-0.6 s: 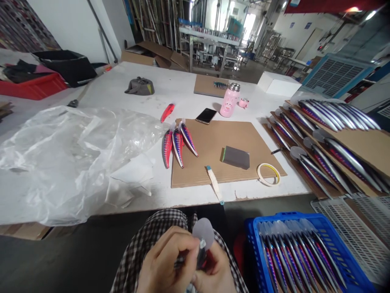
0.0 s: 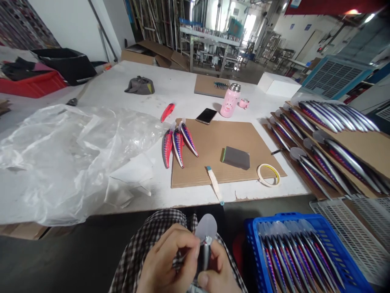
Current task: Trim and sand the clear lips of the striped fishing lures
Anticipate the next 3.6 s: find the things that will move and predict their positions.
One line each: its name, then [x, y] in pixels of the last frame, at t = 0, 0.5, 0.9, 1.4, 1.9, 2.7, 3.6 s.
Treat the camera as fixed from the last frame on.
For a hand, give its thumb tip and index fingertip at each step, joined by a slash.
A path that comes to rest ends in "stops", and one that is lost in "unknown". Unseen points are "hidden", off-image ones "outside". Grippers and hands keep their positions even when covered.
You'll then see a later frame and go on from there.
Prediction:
red and purple striped fishing lure: [205, 255] [208, 251] [207, 252] [206, 253] [199, 249] [195, 249] [194, 250]
left hand: [191, 244]/[197, 250] [192, 243]/[198, 251] [194, 241]/[200, 248] [191, 244]/[200, 249] [185, 240]/[192, 247] [179, 242]/[187, 248] [179, 243]/[184, 247]
right hand: [198, 286]/[192, 242] [211, 277]/[195, 249] [208, 285]/[195, 252] [187, 288]/[191, 250] [177, 272]/[186, 242] [176, 267]/[187, 234] [176, 268]/[188, 229]

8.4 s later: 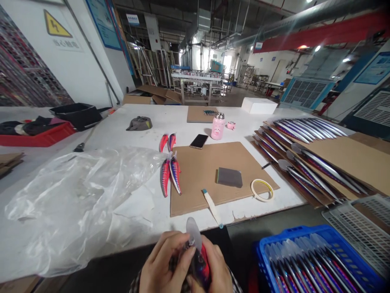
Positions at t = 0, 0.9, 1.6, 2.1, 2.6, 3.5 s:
left hand: [189, 249]/[190, 242] [179, 251]/[181, 245] [181, 249]/[182, 248] [181, 252]/[179, 252] [182, 253]/[185, 250] [181, 252]/[182, 261]
right hand: [194, 275]/[202, 241] [199, 284]/[198, 240] [198, 283]/[195, 244] [201, 290]/[195, 246] [204, 288]/[196, 245] [203, 281]/[196, 247]

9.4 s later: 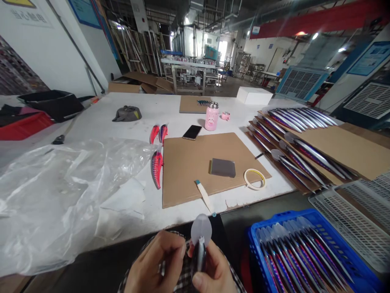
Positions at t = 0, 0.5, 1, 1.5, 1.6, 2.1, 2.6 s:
red and purple striped fishing lure: [199, 253] [193, 260] [192, 261] [193, 258] stops
right hand: [200, 285]/[192, 244] [186, 287]/[190, 240] [182, 290]/[187, 243] [185, 281]/[187, 238] [185, 279]/[188, 238] [189, 278]/[190, 237] [190, 280]/[191, 237]

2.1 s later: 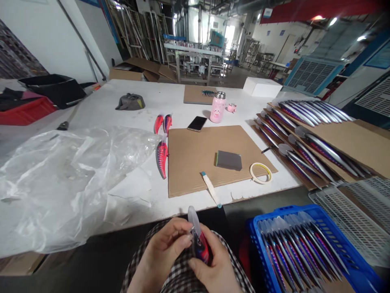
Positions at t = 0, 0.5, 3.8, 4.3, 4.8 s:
red and purple striped fishing lure: [161, 158] [161, 158] [161, 158] [161, 158] [159, 150]

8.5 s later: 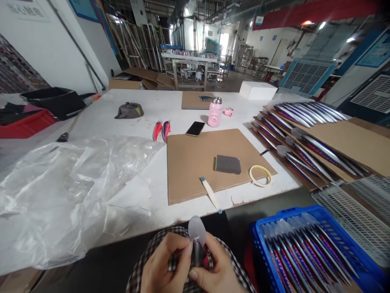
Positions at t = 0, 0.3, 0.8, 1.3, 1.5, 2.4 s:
left hand: [189, 247]/[187, 253] [188, 247]/[184, 247] [187, 240]/[190, 239] [178, 241]/[183, 235] [189, 244]/[186, 240] [190, 241]/[187, 239]
right hand: [189, 275]/[192, 231] [191, 277]/[190, 234] [192, 272]/[193, 230] [198, 270]/[195, 229] [197, 270]/[194, 230] [198, 274]/[193, 232]

